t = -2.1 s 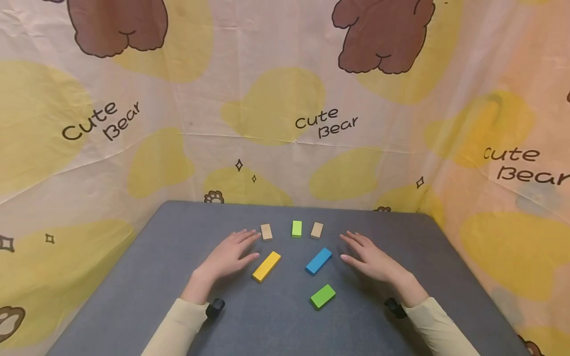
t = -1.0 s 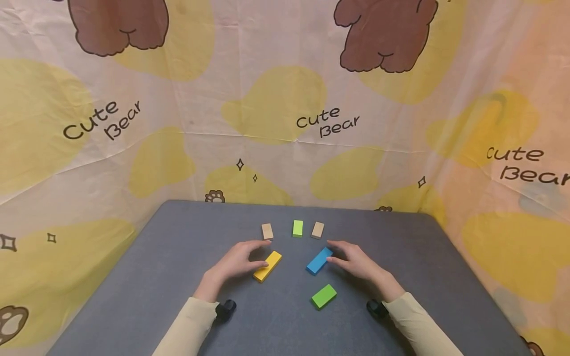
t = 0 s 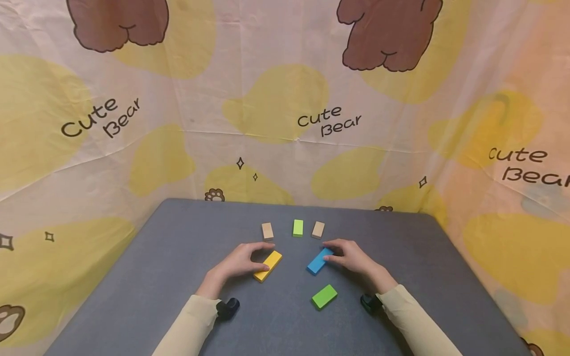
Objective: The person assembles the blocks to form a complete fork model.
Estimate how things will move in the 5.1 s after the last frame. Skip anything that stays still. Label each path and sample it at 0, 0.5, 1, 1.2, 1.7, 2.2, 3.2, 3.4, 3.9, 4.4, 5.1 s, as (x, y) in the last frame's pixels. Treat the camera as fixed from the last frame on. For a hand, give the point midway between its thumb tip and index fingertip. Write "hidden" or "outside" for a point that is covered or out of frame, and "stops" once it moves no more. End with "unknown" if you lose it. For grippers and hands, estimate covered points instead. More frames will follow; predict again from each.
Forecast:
left hand: (268, 258) (269, 259) (270, 260) (270, 260) (270, 260) (269, 260) (269, 260) (269, 260) (269, 260) (268, 266) (267, 270)

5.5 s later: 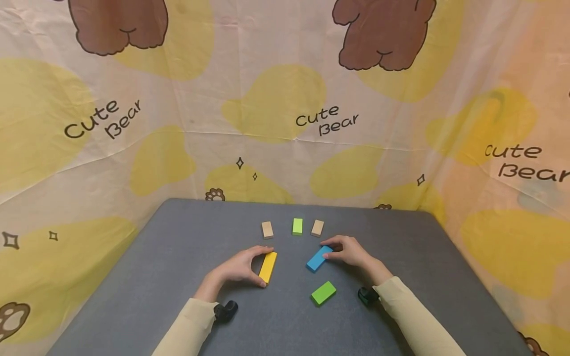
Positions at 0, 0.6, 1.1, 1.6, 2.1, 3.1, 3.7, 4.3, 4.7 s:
long yellow block: (268, 267) (272, 267) (278, 268) (284, 273) (287, 276) (291, 278) stops
left hand: (267, 268) (272, 267) (277, 269) (283, 273) (287, 276) (292, 279) stops

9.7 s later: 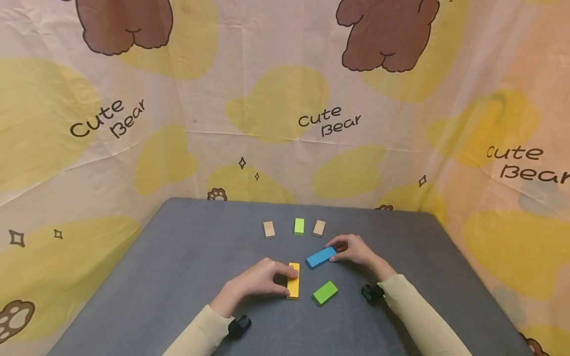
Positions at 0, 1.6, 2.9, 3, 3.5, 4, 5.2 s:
long blue block: (322, 257) (318, 249) (305, 249) (303, 250) (301, 253) (299, 255) (296, 258)
right hand: (325, 254) (324, 249) (310, 251) (309, 251) (306, 254) (304, 255) (303, 260)

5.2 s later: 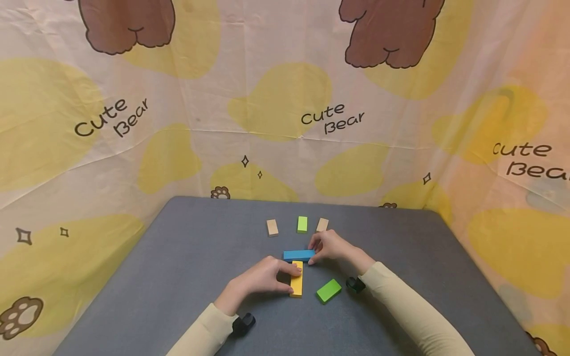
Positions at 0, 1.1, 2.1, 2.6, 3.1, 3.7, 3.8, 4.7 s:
right hand: (306, 258) (306, 260) (306, 260) (306, 260) (307, 258) (319, 259) (320, 261) (329, 285)

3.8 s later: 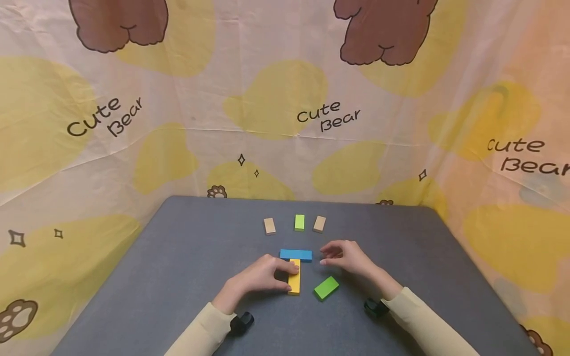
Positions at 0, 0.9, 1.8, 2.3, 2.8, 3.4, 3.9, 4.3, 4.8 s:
right hand: (317, 259) (326, 282) (322, 286) (318, 287) (316, 290) stops

